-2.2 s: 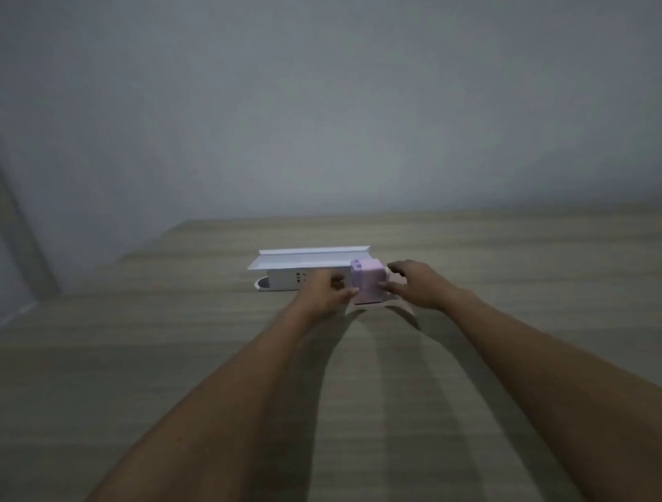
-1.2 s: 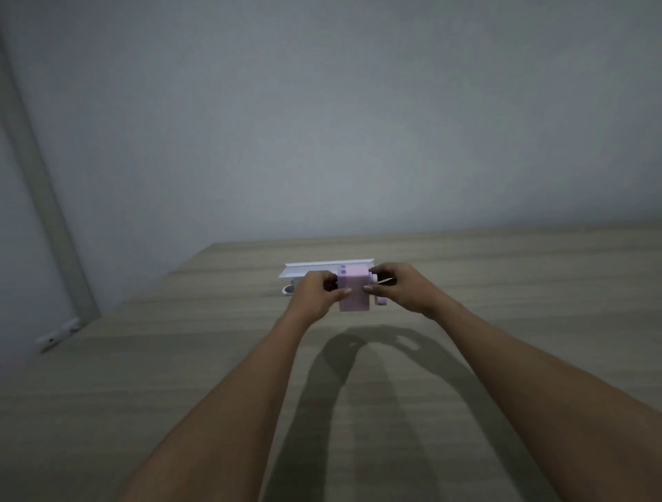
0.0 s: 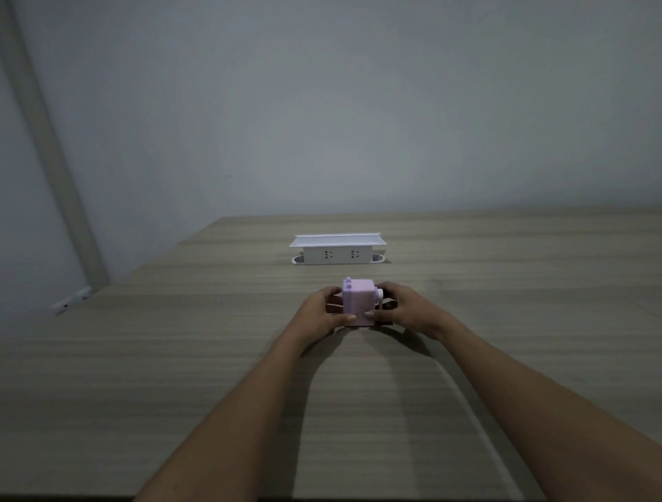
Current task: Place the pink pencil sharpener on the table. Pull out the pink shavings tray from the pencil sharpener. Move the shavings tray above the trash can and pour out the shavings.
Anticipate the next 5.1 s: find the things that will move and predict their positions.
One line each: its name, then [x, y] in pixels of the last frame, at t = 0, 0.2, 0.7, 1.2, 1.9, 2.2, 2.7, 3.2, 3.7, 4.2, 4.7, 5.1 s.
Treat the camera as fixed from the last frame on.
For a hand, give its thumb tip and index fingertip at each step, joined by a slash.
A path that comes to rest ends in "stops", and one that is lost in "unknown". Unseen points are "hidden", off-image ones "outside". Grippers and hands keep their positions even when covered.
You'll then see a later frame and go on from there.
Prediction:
translucent pink shavings tray: hidden hidden [314, 299] [381, 239] outside outside outside outside outside outside outside outside
left hand: [352, 321]/[347, 291] [350, 323]/[337, 290] [307, 310]/[295, 280] [373, 252]/[361, 221] outside/[633, 249] outside outside outside outside outside outside outside
right hand: [367, 317]/[368, 290] [367, 317]/[367, 291] [369, 318]/[372, 287] [395, 244]/[394, 219] outside outside outside outside outside outside outside outside

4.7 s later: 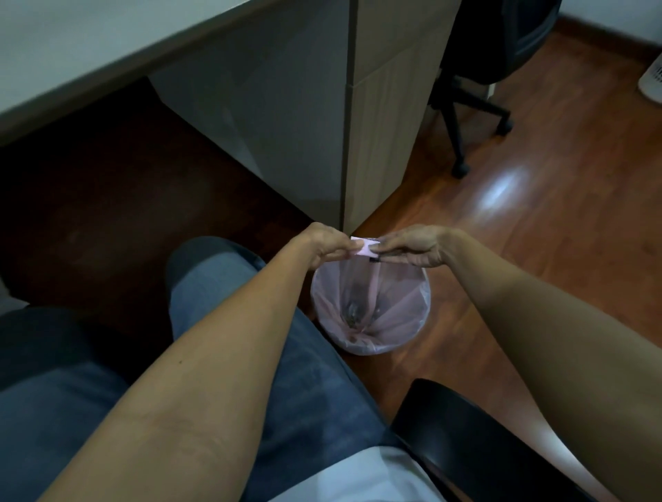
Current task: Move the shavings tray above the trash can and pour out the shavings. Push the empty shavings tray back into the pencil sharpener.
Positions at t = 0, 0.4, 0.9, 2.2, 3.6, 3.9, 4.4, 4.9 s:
translucent pink shavings tray: [365, 247] [375, 191] outside hidden outside outside hidden hidden
left hand: [361, 249]/[351, 246] [374, 208]/[361, 187] [392, 8]/outside unknown
right hand: [373, 251]/[366, 247] [384, 213]/[384, 189] [422, 14]/outside outside outside outside outside outside

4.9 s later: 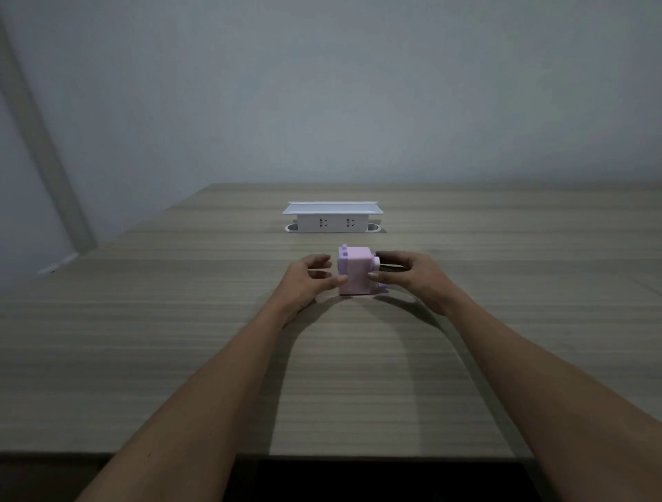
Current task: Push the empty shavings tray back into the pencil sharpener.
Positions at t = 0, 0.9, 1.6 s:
pink pencil sharpener: [357, 270] [382, 215] [380, 223]
left hand: [345, 280]/[329, 256] [372, 222]/[366, 210] [370, 229]/[360, 218]
right hand: [374, 279]/[373, 255] [394, 225]/[392, 208] [391, 225]/[398, 208]

